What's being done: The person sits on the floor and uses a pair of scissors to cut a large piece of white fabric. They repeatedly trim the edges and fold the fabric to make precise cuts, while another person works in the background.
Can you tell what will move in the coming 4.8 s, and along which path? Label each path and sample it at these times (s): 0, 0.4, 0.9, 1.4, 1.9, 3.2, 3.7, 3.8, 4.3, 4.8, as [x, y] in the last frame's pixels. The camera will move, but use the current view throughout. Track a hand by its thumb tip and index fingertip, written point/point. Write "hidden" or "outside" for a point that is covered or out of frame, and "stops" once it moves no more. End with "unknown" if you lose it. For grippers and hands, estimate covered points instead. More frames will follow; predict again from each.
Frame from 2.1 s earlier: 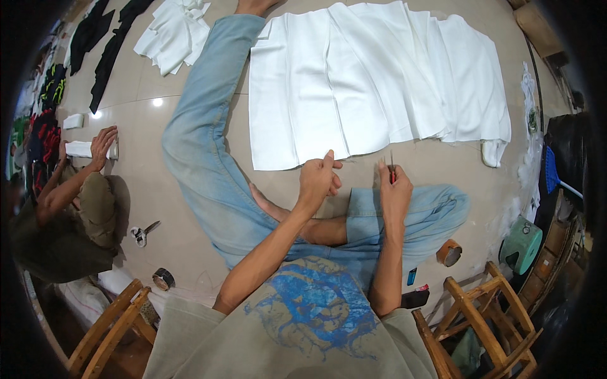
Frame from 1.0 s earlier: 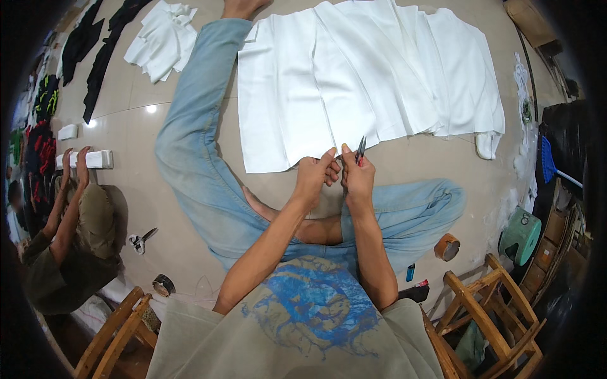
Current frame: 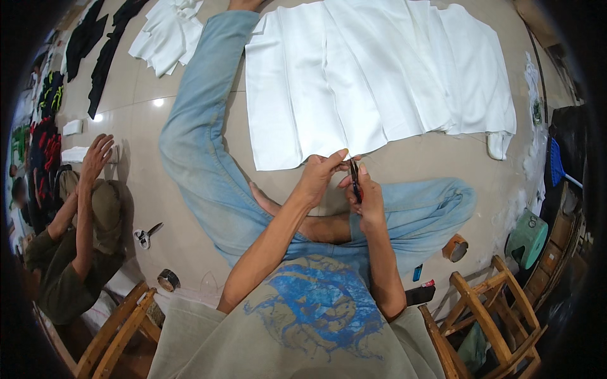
red and black thread snips: [356, 180] [355, 179] [355, 178] [354, 179] [399, 161] [405, 155] [370, 189] [368, 186] stops
left hand: [345, 150]/[352, 160] [345, 150]/[352, 162] [344, 150]/[353, 161] [344, 151]/[352, 161] [301, 147]/[310, 158] [354, 152]/[355, 161] [351, 151]/[354, 168] [352, 151]/[351, 171] [353, 152]/[367, 169] [352, 151]/[370, 166]
right hand: [366, 165]/[344, 186] [366, 163]/[344, 185] [364, 162]/[344, 184] [361, 162]/[345, 183] [392, 149]/[377, 154] [392, 143]/[394, 165] [383, 175]/[356, 189] [380, 171]/[355, 187] [378, 168]/[355, 185] [376, 168]/[355, 185]

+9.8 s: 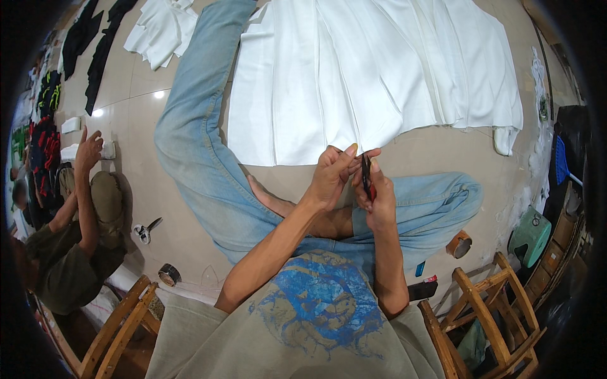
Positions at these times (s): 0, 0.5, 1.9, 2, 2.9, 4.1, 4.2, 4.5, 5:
red and black thread snips: [367, 176] [392, 144] [369, 179] [368, 179] [368, 180] [369, 177] [369, 177] [397, 162] [399, 154]
left hand: [353, 143]/[365, 167] [357, 145]/[360, 158] [358, 148]/[364, 167] [358, 148]/[363, 169] [358, 147]/[362, 170] [359, 148]/[362, 171] [359, 147]/[363, 170] [358, 150]/[358, 168] [348, 143]/[349, 159]
right hand: [379, 161]/[357, 180] [382, 139]/[387, 159] [380, 166]/[358, 164] [380, 166]/[357, 169] [382, 164]/[358, 168] [379, 161]/[361, 182] [380, 161]/[362, 180] [391, 153]/[375, 166] [383, 142]/[385, 156]

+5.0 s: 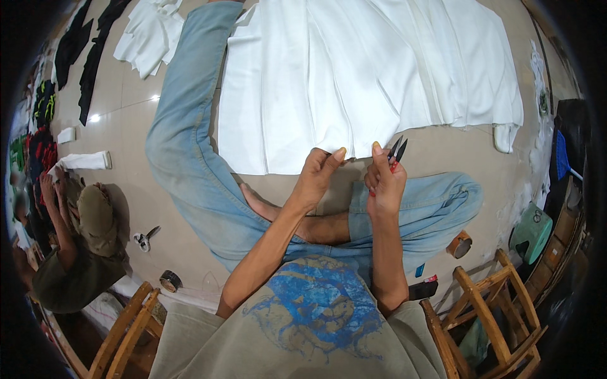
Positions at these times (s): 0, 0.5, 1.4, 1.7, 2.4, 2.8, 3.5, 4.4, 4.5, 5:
red and black thread snips: [396, 157] [389, 156] [379, 155] [391, 160] [435, 163] [384, 152] [525, 238] [366, 168] stops
left hand: [342, 147]/[343, 163] [344, 152]/[346, 164] [348, 158]/[348, 171] [344, 154]/[350, 168] [339, 153]/[349, 166] [336, 151]/[349, 162] [334, 147]/[342, 160] [337, 146]/[336, 160] stops
right hand: [378, 145]/[380, 160] [376, 147]/[378, 168] [359, 149]/[357, 153] [376, 156]/[371, 159] [412, 158]/[412, 152] [368, 160]/[371, 163] [520, 225]/[519, 226] [348, 162]/[344, 161] stops

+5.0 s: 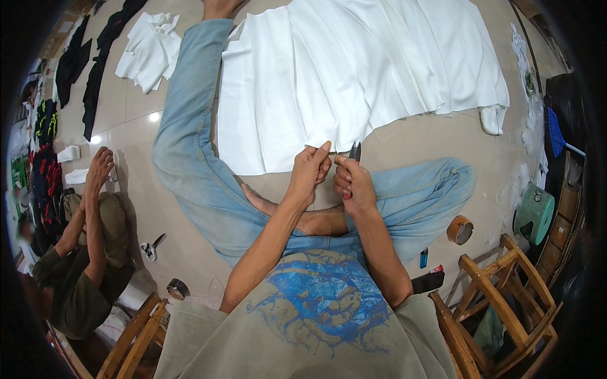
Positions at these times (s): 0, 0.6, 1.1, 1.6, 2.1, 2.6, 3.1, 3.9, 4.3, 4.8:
large white fabric: [353, 70] [353, 71] [354, 72] [354, 73] [354, 73] [353, 74] [354, 75] [352, 75] [371, 67] [375, 64]
red and black thread snips: [354, 157] [358, 158] [360, 159] [359, 160] [362, 158] [361, 166] [360, 164] [362, 224] [413, 179] [402, 119]
left hand: [328, 142]/[324, 156] [329, 143]/[325, 157] [330, 145]/[327, 159] [330, 145]/[326, 159] [332, 146]/[330, 159] [332, 146]/[327, 159] [332, 146]/[326, 159] [335, 139]/[323, 160] [332, 157]/[329, 169] [365, 135]/[375, 143]
right hand: [342, 158]/[335, 159] [340, 152]/[346, 161] [343, 152]/[341, 159] [343, 153]/[344, 162] [340, 152]/[342, 158] [340, 161]/[339, 165] [339, 160]/[338, 165] [341, 221]/[343, 223] [394, 173]/[400, 172] [388, 111]/[390, 119]

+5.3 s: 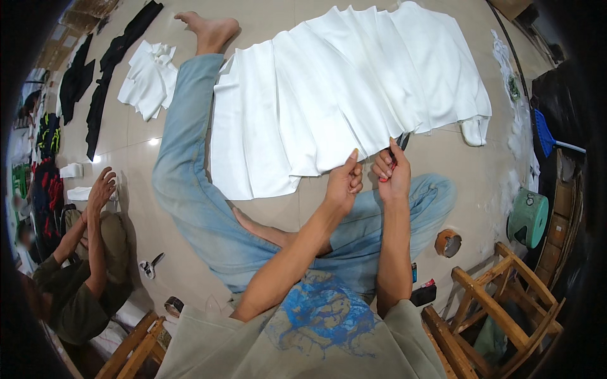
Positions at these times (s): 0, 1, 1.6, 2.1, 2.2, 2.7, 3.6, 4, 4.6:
large white fabric: [343, 95] [338, 93] [324, 94] [334, 110] [336, 108] [324, 104] [319, 102] [332, 103] [343, 107]
red and black thread snips: [399, 149] [379, 171] [365, 101] [323, 124] [291, 127] [268, 92] [265, 93] [303, 85] [301, 76]
left hand: [354, 150]/[358, 165] [350, 177]/[353, 191] [261, 135]/[233, 115] [244, 111]/[230, 93] [248, 97]/[234, 80] [253, 89]/[252, 90] [251, 92]/[253, 91] [277, 81]/[272, 74] [290, 73]/[289, 72]
right hand: [393, 141]/[392, 150] [369, 162]/[367, 166] [363, 107]/[370, 97] [327, 115]/[316, 128] [292, 110]/[279, 129] [267, 79]/[259, 100] [264, 80]/[257, 99] [305, 69]/[288, 88] [299, 63]/[292, 84]

